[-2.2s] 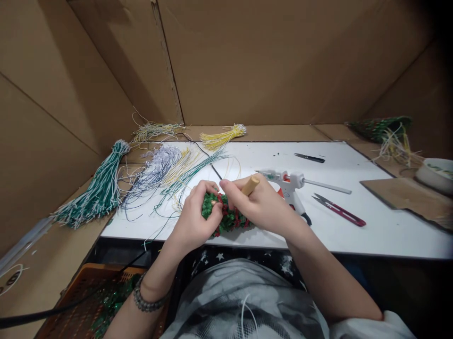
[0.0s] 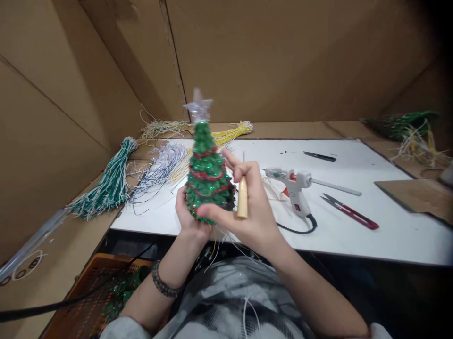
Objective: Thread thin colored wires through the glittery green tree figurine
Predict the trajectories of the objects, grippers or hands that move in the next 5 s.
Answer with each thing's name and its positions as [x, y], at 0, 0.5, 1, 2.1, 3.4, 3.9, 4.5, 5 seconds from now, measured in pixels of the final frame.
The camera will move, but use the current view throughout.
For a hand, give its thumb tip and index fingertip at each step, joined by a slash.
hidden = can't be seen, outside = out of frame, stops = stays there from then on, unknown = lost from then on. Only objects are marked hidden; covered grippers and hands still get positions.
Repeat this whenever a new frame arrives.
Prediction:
glittery green tree figurine: [207, 177] [292, 137] [272, 153] [253, 182] [245, 179] [236, 177] [242, 179] [246, 186]
wooden-handled awl: [243, 190] [333, 165] hidden [294, 179] hidden hidden hidden [333, 286]
left hand: [191, 178]/[208, 172] [190, 177]/[207, 165] [166, 181]/[170, 178] [203, 193]/[232, 176] [247, 225]/[233, 185] [241, 222]/[230, 202] [247, 225]/[237, 210] [252, 233]/[237, 219]
right hand: [201, 206]/[239, 186] [299, 133]/[305, 145] [300, 122]/[267, 139] [280, 177]/[271, 159] unknown

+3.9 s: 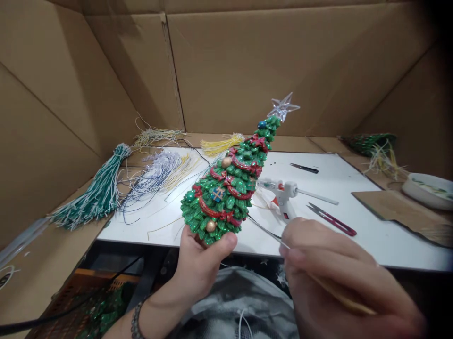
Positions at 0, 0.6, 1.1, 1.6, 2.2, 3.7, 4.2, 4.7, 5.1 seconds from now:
glittery green tree figurine: [230, 186] [236, 188] [239, 195] [244, 211] [241, 221] [233, 219] [230, 221] [230, 214] [218, 213]
wooden-handled awl: hidden [342, 317] [312, 281] [322, 238] [321, 250] [370, 243] [348, 230] [328, 288] [279, 228]
left hand: [235, 228]/[224, 210] [240, 231]/[231, 218] [244, 240]/[231, 226] [231, 240]/[225, 220] [227, 230]/[225, 220] [219, 232]/[215, 225] [219, 231]/[214, 224] [219, 217]/[212, 232] [217, 198]/[203, 216]

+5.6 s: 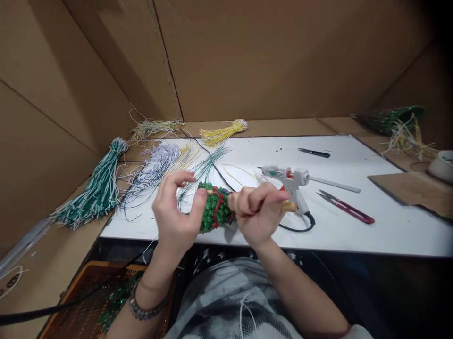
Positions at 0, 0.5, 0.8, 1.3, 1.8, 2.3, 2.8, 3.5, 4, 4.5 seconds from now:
wooden-handled awl: [285, 205] [270, 200] [279, 202] [282, 193] [285, 200] [275, 193] [269, 170] stops
left hand: [202, 188]/[197, 183] [214, 197]/[214, 188] stops
right hand: [285, 190]/[255, 212] [267, 182]/[246, 209] [282, 182]/[252, 207] [292, 178]/[258, 204] [293, 187]/[258, 208] [273, 178]/[249, 205] [271, 147]/[254, 184] [259, 150]/[250, 187] [260, 150]/[250, 187] [267, 150]/[252, 188]

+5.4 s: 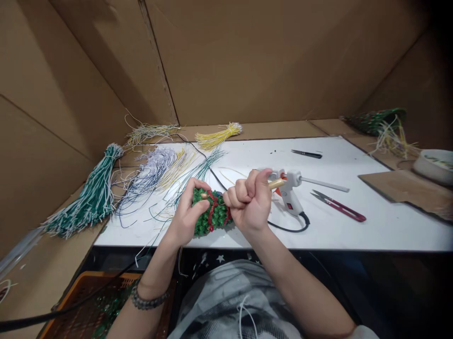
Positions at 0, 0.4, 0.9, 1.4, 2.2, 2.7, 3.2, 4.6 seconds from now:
glittery green tree figurine: [216, 211] [215, 212] [216, 212] [215, 211] [218, 215] [218, 213] [220, 212] [209, 175]
wooden-handled awl: [273, 185] [263, 178] [269, 181] [259, 176] [245, 170] [259, 173] hidden [331, 182]
left hand: [207, 199]/[208, 192] [207, 199]/[208, 192] [207, 199]/[208, 192] [207, 199]/[208, 192] [209, 201]/[210, 193] [208, 200]/[210, 192] [205, 194]/[200, 208] [206, 199]/[200, 184]
right hand: [276, 162]/[252, 196] [260, 157]/[245, 192] [269, 159]/[250, 193] [258, 155]/[245, 191] [233, 152]/[237, 190] [240, 159]/[242, 193] unknown

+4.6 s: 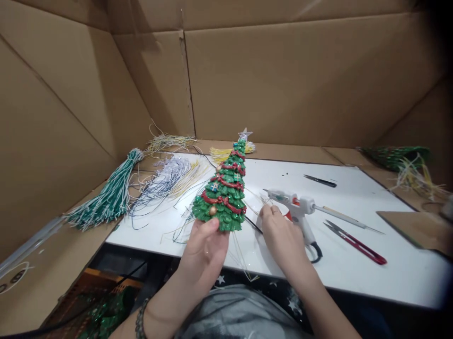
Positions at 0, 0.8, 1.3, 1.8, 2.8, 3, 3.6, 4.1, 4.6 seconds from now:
glittery green tree figurine: [226, 191] [231, 198] [217, 188] [219, 187] [226, 192] [226, 192] [230, 194] [229, 199] [228, 200]
thin yellow wire: [268, 201] [280, 210] [296, 222] [303, 227] [323, 239] [319, 233] [334, 250] [339, 253] [324, 232]
left hand: [222, 215]/[216, 199] [223, 247]/[220, 214] [208, 221]/[205, 195] [212, 209]/[206, 186] [228, 215]/[222, 197] [227, 214]/[220, 193] [232, 215]/[228, 195] [230, 214]/[229, 201] [229, 212]/[226, 199]
right hand: [275, 219]/[265, 218] [239, 205]/[240, 208] [317, 224]/[320, 229] unknown

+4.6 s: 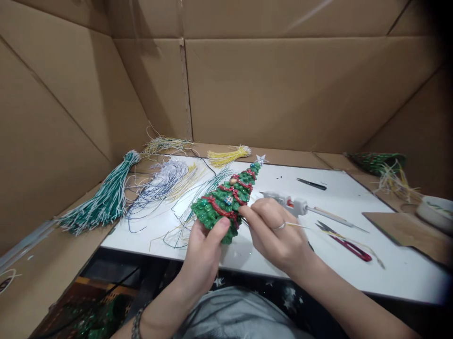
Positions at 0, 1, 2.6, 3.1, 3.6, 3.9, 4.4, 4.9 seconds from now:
glittery green tree figurine: [226, 201] [229, 205] hidden [232, 199] [254, 202] [295, 200] [252, 212] [226, 210]
thin yellow wire: [315, 230] [352, 248] [270, 211] [270, 200] [307, 208] [234, 204] hidden hidden
right hand: [247, 214]/[237, 210] [259, 223]/[249, 221] [233, 280]/[224, 272] [245, 201]/[250, 187] [266, 206]/[272, 192] [324, 205]/[318, 188] [273, 212]/[271, 190] [242, 218]/[260, 194]

